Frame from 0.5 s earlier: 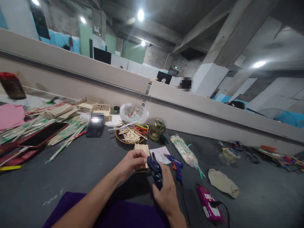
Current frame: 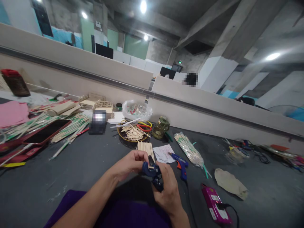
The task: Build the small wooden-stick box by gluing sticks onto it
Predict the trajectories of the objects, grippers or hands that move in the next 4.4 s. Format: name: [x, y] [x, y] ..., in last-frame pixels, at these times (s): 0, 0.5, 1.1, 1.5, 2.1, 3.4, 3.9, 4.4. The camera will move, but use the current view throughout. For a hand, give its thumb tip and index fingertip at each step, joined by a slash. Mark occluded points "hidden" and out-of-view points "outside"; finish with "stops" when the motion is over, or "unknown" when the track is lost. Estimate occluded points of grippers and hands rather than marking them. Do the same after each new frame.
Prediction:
blue long-handled cutters: [156, 176] [155, 176] [155, 173] [153, 169] [172, 168] [181, 185] stops
thin wooden stick: [150, 167] [147, 164] [149, 164] [148, 162] [140, 145] [127, 142] [126, 141] [143, 151]
left hand: [150, 168]/[147, 167] [151, 170]/[147, 167] [154, 163]/[149, 165] [153, 159]/[148, 162] [143, 147]/[142, 148] [130, 139]/[130, 136] [126, 138]/[125, 138] [144, 150]/[141, 151]
right hand: [157, 182]/[156, 164] [155, 182]/[154, 166] [153, 180]/[150, 174] [152, 175]/[148, 171] [165, 171]/[167, 169] [147, 156]/[146, 158] [141, 129]/[140, 130] [147, 154]/[144, 153]

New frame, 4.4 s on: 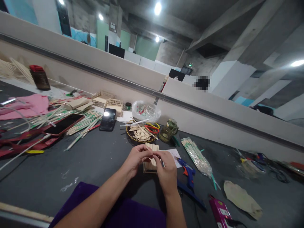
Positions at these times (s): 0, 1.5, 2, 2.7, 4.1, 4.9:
small wooden-stick box: [151, 158] [153, 158] [154, 158] [154, 159] [155, 159] [146, 166]
thin wooden stick: [152, 153] [151, 168] [152, 169] [155, 170] [145, 167] [144, 159]
left hand: [154, 151]/[150, 152] [151, 166]/[148, 157] [151, 169]/[149, 158] [151, 169]/[149, 158] [147, 156]/[144, 155] [140, 152]/[139, 151]
right hand: [157, 156]/[153, 154] [159, 169]/[155, 169] [160, 169]/[156, 168] [166, 170]/[164, 173] [151, 170]/[153, 176] [164, 163]/[161, 160]

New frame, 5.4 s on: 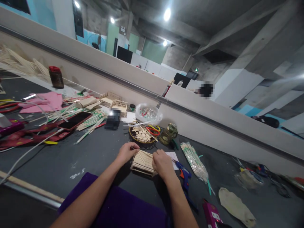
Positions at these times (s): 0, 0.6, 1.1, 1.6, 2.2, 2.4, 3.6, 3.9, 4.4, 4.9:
small wooden-stick box: [144, 163] [145, 162] [141, 160] [148, 162] [153, 161] [153, 162] stops
thin wooden stick: [143, 158] [143, 158] [144, 157] [164, 165] [145, 159] [144, 160] [142, 160] [143, 159] [163, 168] hidden
left hand: [138, 151]/[139, 150] [139, 151]/[139, 150] [138, 153]/[136, 150] [141, 154]/[139, 149] [145, 156]/[141, 154] [146, 157]/[141, 159] [146, 156]/[142, 157] stops
right hand: [155, 158]/[155, 159] [148, 142]/[147, 145] [147, 158]/[145, 159] [165, 160]/[164, 160] [148, 162]/[146, 159] [146, 160]/[145, 158] [145, 162]/[142, 158] [145, 164]/[142, 158] [164, 170]/[161, 168] [182, 182]/[179, 180]

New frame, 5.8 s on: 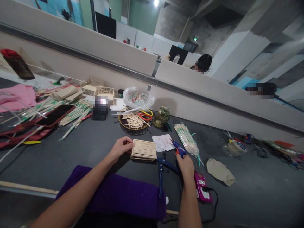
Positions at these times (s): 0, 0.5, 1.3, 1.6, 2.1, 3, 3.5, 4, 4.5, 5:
blue hot glue gun: [180, 150] [196, 146] [160, 147] [152, 146] [153, 147] [150, 146] stops
right hand: [178, 154]/[180, 157] [191, 152]/[195, 152] [157, 154]/[160, 147] [151, 153]/[152, 146] [152, 153]/[154, 147] unknown

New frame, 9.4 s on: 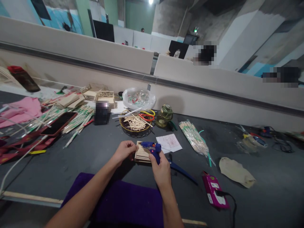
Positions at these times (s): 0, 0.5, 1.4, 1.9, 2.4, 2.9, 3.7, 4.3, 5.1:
left hand: [140, 147]/[135, 150] [140, 146]/[136, 148] [136, 159]/[137, 155] [136, 159]/[137, 155] [136, 158]/[137, 155] [136, 158]/[138, 155] [137, 158]/[138, 155] stops
right hand: [152, 154]/[154, 147] [152, 154]/[154, 147] [151, 156]/[156, 149] [151, 156]/[156, 149] [151, 155]/[156, 148] [151, 156]/[156, 148] [152, 158]/[157, 149] [153, 158]/[156, 150] [154, 160]/[155, 152]

